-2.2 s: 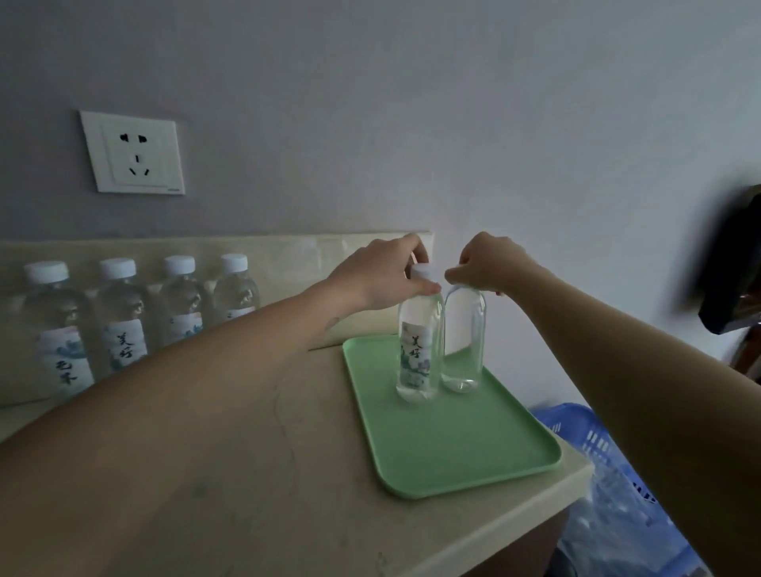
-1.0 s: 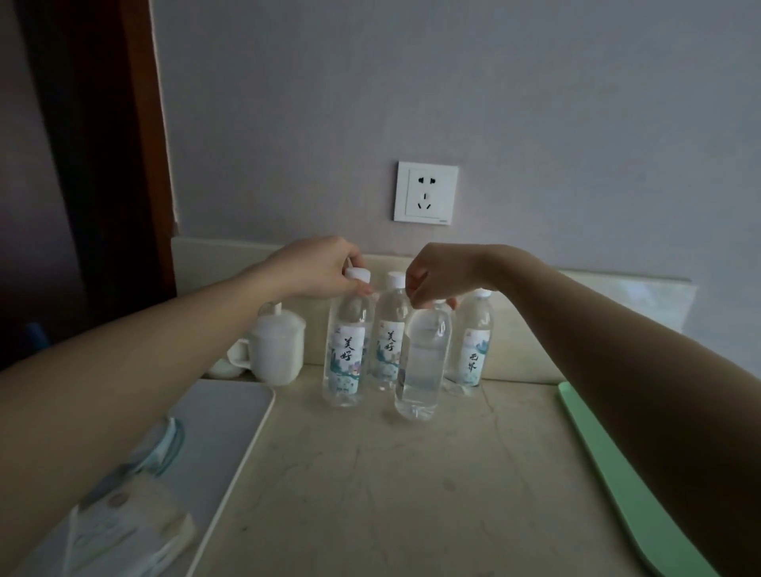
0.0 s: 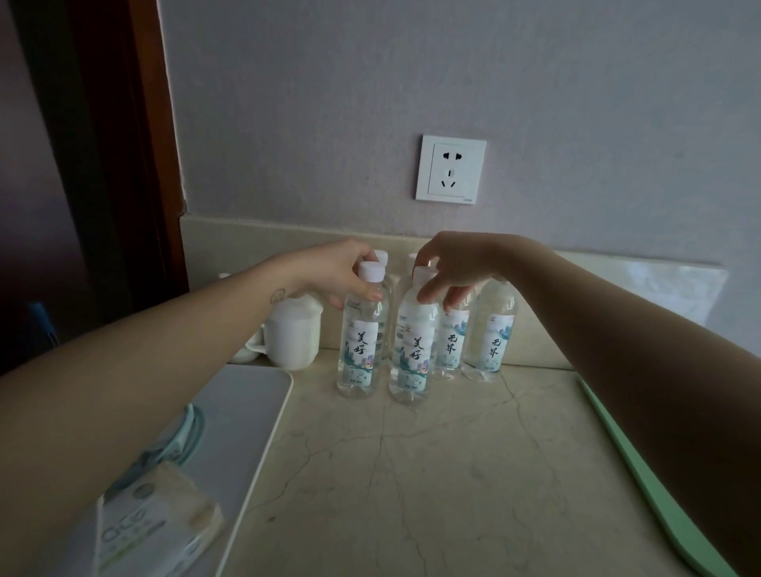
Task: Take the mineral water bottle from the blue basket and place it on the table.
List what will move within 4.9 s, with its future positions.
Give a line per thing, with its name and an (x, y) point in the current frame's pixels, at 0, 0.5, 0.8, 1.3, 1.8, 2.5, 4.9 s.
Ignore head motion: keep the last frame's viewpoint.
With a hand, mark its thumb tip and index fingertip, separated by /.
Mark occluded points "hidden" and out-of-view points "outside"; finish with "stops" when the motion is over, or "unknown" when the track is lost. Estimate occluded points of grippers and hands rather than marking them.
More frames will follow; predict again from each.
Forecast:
left hand: (383, 297)/(380, 276) (386, 293)/(384, 273) (390, 295)/(383, 271) (454, 252)/(443, 214) (711, 375)/(714, 331) unknown
right hand: (418, 304)/(411, 273) (410, 303)/(401, 275) (411, 303)/(406, 269) (463, 298)/(466, 273) (752, 412)/(752, 379) unknown

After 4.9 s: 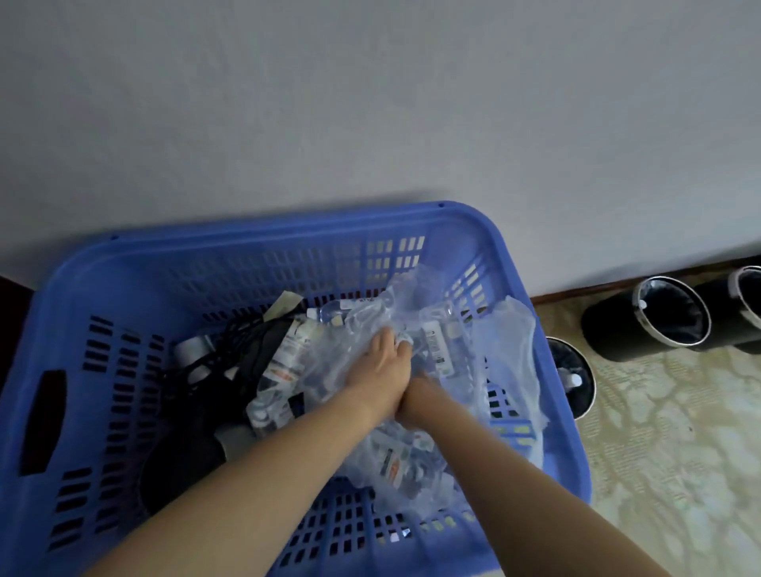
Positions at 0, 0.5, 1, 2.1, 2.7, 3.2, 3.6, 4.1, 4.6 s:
clear plastic wrapping: (416, 381) (430, 380) (423, 382) outside outside hidden hidden hidden hidden
left hand: (390, 368)/(399, 341) (384, 358)/(389, 320) (386, 385)/(393, 336) outside/(66, 77) unknown
right hand: (394, 408)/(398, 389) (369, 427)/(397, 371) (377, 402)/(403, 375) (347, 204)/(327, 282) unknown

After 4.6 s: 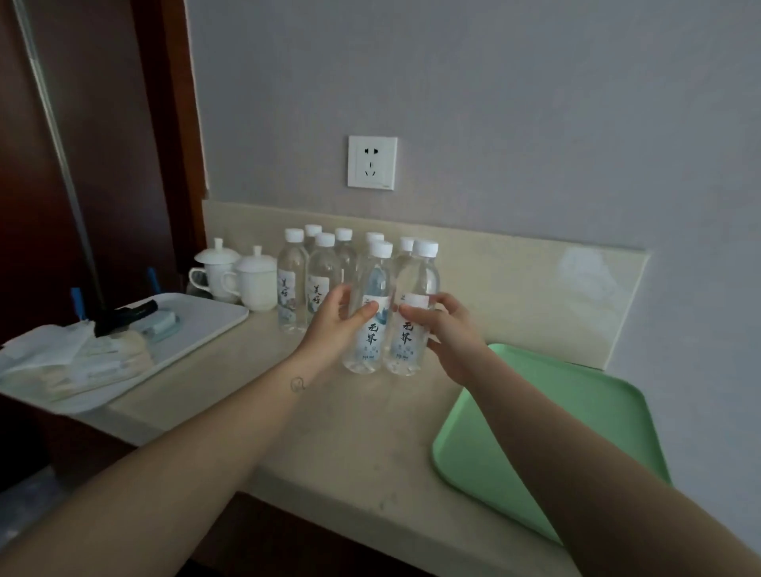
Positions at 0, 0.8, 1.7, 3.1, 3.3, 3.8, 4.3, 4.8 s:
mineral water bottle: (293, 282) (293, 282) (293, 282) (294, 283) (297, 284) (318, 287) (332, 290) (328, 292)
mineral water bottle: (322, 283) (322, 283) (322, 283) (324, 287) (327, 287) (352, 292) (366, 296) (366, 296)
mineral water bottle: (370, 309) (359, 298) (352, 293) (357, 293) (360, 294) (386, 299) (400, 304) (400, 304)
mineral water bottle: (413, 309) (399, 304) (397, 303) (388, 297) (391, 298) (420, 304) (432, 306) (425, 306)
mineral water bottle: (312, 252) (312, 252) (312, 252) (306, 249) (309, 249) (328, 252) (339, 255) (339, 255)
mineral water bottle: (345, 258) (345, 258) (345, 258) (324, 246) (323, 245) (335, 244) (330, 226) (330, 226)
mineral water bottle: (372, 242) (372, 242) (372, 242) (373, 248) (375, 249) (395, 242) (407, 243) (407, 243)
mineral water bottle: (404, 259) (404, 259) (404, 259) (406, 243) (407, 243) (430, 247) (442, 250) (442, 250)
left hand: (375, 302)/(363, 287) (363, 320)/(346, 260) (365, 331)/(339, 265) (312, 308)/(321, 293) (313, 310)/(322, 295) (336, 315)/(339, 299) (341, 309)/(320, 267) (336, 249)/(347, 232)
right hand: (398, 313)/(414, 300) (382, 318)/(409, 302) (373, 341)/(394, 324) (344, 320)/(411, 278) (348, 322)/(410, 279) (378, 328)/(432, 288) (403, 314)/(463, 281) (435, 265)/(438, 250)

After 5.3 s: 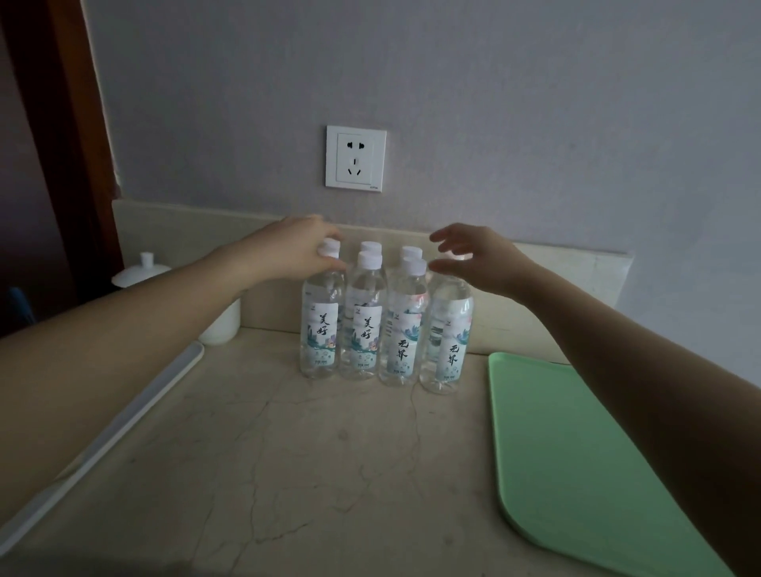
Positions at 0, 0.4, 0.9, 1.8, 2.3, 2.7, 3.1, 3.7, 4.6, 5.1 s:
mineral water bottle: (449, 261) (449, 261) (449, 261) (449, 261) (449, 261) (449, 261) (442, 275) stops
left hand: (344, 263)/(343, 236) (379, 264)/(383, 251) (380, 265)/(386, 253) (336, 268)/(335, 256) (338, 267)/(336, 256) (311, 238)/(311, 234) (324, 245)/(331, 242) (343, 247)/(342, 244) (345, 251)/(338, 253) (346, 248)/(341, 253)
right hand: (429, 267)/(431, 240) (403, 267)/(401, 255) (404, 263)/(403, 252) (447, 275)/(443, 273) (446, 275)/(450, 275) (453, 242)/(463, 254) (433, 260)/(452, 260) stops

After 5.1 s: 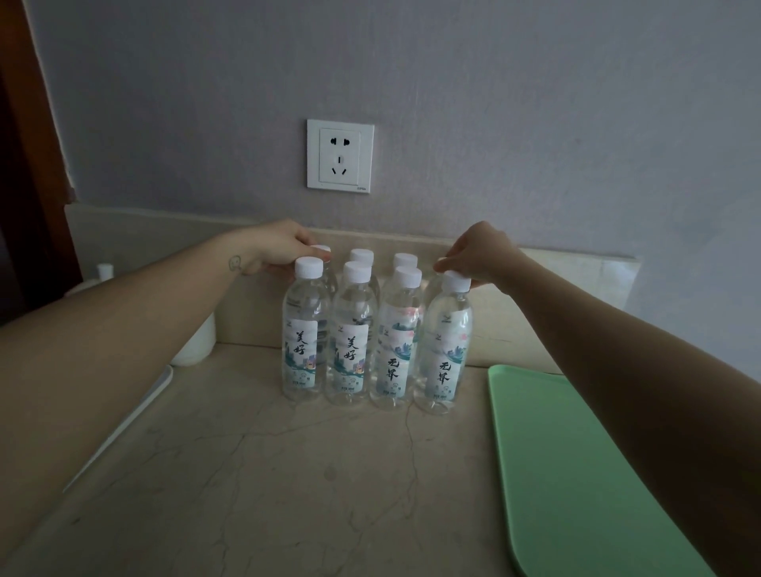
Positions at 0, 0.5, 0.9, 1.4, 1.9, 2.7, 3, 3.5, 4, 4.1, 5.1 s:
mineral water bottle: (397, 338) (397, 338) (397, 338) (397, 338) (397, 338) (396, 341) (396, 340) (397, 337) (396, 341) (396, 342) (445, 346)
mineral water bottle: (436, 284) hidden hidden hidden hidden hidden hidden hidden hidden hidden (520, 304)
left hand: (331, 257)/(326, 261) (364, 229)/(348, 233) (355, 312)/(367, 250) (339, 360)/(378, 251) (325, 368)/(311, 322) (345, 384)/(280, 295) (347, 383)/(280, 294) (349, 384)/(280, 294) (307, 378)/(284, 309) (309, 377)/(284, 307) (647, 361)/(645, 290)
right hand: (433, 266)/(449, 267) (424, 258)/(442, 251) (391, 304)/(404, 256) (408, 321)/(416, 241) (428, 286)/(445, 276) (388, 275)/(410, 264) (392, 276)/(405, 263) (428, 299)/(437, 276) (395, 290)/(408, 258) (396, 291)/(406, 265) outside/(753, 334)

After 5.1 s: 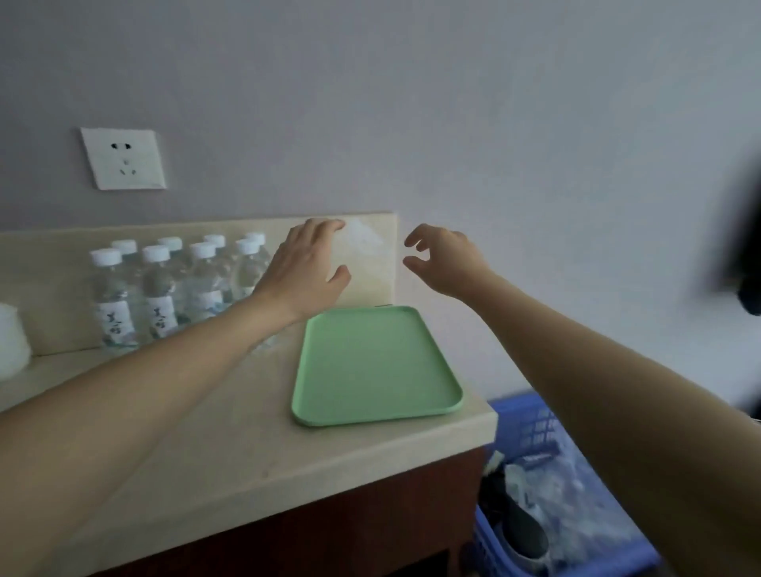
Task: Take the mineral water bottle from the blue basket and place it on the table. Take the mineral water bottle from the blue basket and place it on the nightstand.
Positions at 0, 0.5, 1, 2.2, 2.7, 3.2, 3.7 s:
mineral water bottle: hidden hidden hidden hidden (581, 488) (590, 473) (599, 457)
mineral water bottle: hidden hidden hidden hidden hidden (633, 503) (636, 461)
clear plastic wrapping: (573, 509) (573, 509) (573, 509) (598, 485) (599, 498) (603, 482) (628, 460)
left hand: (341, 267)/(338, 225) (648, 337)/(616, 294) (735, 421)/(693, 379) (597, 460)/(584, 458) (587, 502)/(580, 487) (588, 494)/(576, 483) (596, 451)/(589, 438)
right hand: (409, 255)/(408, 242) (753, 350)/(739, 337) outside (607, 483)/(602, 484) (615, 536)/(608, 530) (624, 513)/(623, 506) (628, 455)/(637, 452)

